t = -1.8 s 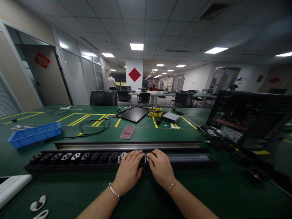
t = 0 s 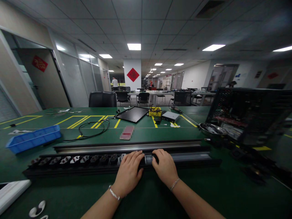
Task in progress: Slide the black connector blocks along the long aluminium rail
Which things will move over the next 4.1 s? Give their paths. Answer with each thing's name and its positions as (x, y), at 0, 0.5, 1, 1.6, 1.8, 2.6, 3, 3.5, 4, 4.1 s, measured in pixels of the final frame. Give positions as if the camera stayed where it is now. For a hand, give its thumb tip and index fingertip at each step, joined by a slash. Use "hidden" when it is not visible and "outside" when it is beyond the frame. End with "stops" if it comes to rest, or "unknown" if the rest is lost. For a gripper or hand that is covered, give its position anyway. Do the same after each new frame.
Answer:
black connector block: (155, 158) (156, 158) (156, 158) (156, 157) (157, 157) (161, 156) stops
right hand: (155, 158)/(152, 155) (156, 158)/(153, 155) (154, 157)/(153, 155) (156, 157)/(154, 155) (157, 157)/(155, 155) (159, 157)/(160, 154) (159, 157)/(161, 156) stops

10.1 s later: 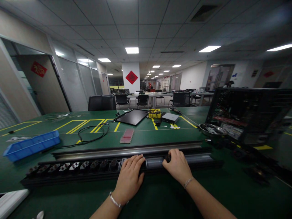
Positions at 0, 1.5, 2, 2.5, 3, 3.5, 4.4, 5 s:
black connector block: (168, 158) (170, 157) (171, 157) (171, 157) (171, 158) (172, 157) (173, 157) (175, 157)
right hand: (168, 160)/(169, 158) (170, 159)/(169, 157) (170, 159)/(169, 157) (171, 159)/(169, 157) (171, 159)/(169, 157) (173, 159)/(170, 156) (174, 159)/(170, 156) (174, 159)/(173, 154)

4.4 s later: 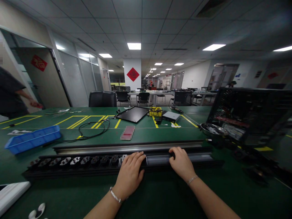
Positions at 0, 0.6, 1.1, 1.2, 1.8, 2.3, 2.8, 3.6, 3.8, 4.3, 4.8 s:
black connector block: (173, 155) (175, 155) (176, 155) (176, 155) (177, 155) (178, 155) (179, 154) (180, 154) (181, 154) stops
right hand: (174, 157)/(170, 154) (174, 157)/(174, 152) (175, 157)/(173, 152) (175, 157)/(173, 152) (177, 157)/(174, 152) (179, 157)/(175, 152) (179, 157)/(177, 152) (181, 157)/(178, 151) (181, 156)/(180, 150) stops

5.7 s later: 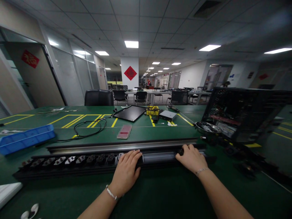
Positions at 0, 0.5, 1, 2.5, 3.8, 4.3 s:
black connector block: (181, 151) (182, 151) (182, 151) (184, 150) (186, 150) (187, 150)
right hand: (178, 153)/(182, 150) (179, 153)/(182, 150) (180, 153)/(182, 150) (183, 153)/(182, 147) (184, 153)/(185, 148) (188, 152)/(186, 147)

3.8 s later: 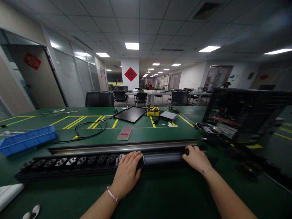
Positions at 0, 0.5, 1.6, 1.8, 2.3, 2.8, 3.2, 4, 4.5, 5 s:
black connector block: (187, 151) (188, 151) (191, 151) (191, 151) (192, 151) (192, 151) (194, 151) (194, 150) (195, 150) (198, 151)
right hand: (185, 154)/(186, 149) (189, 154)/(187, 148) (188, 153)/(189, 148) (190, 153)/(189, 149) (192, 153)/(189, 147) (193, 153)/(191, 148) (192, 152)/(192, 149) (196, 153)/(193, 146) (197, 153)/(194, 146) (194, 152)/(196, 148)

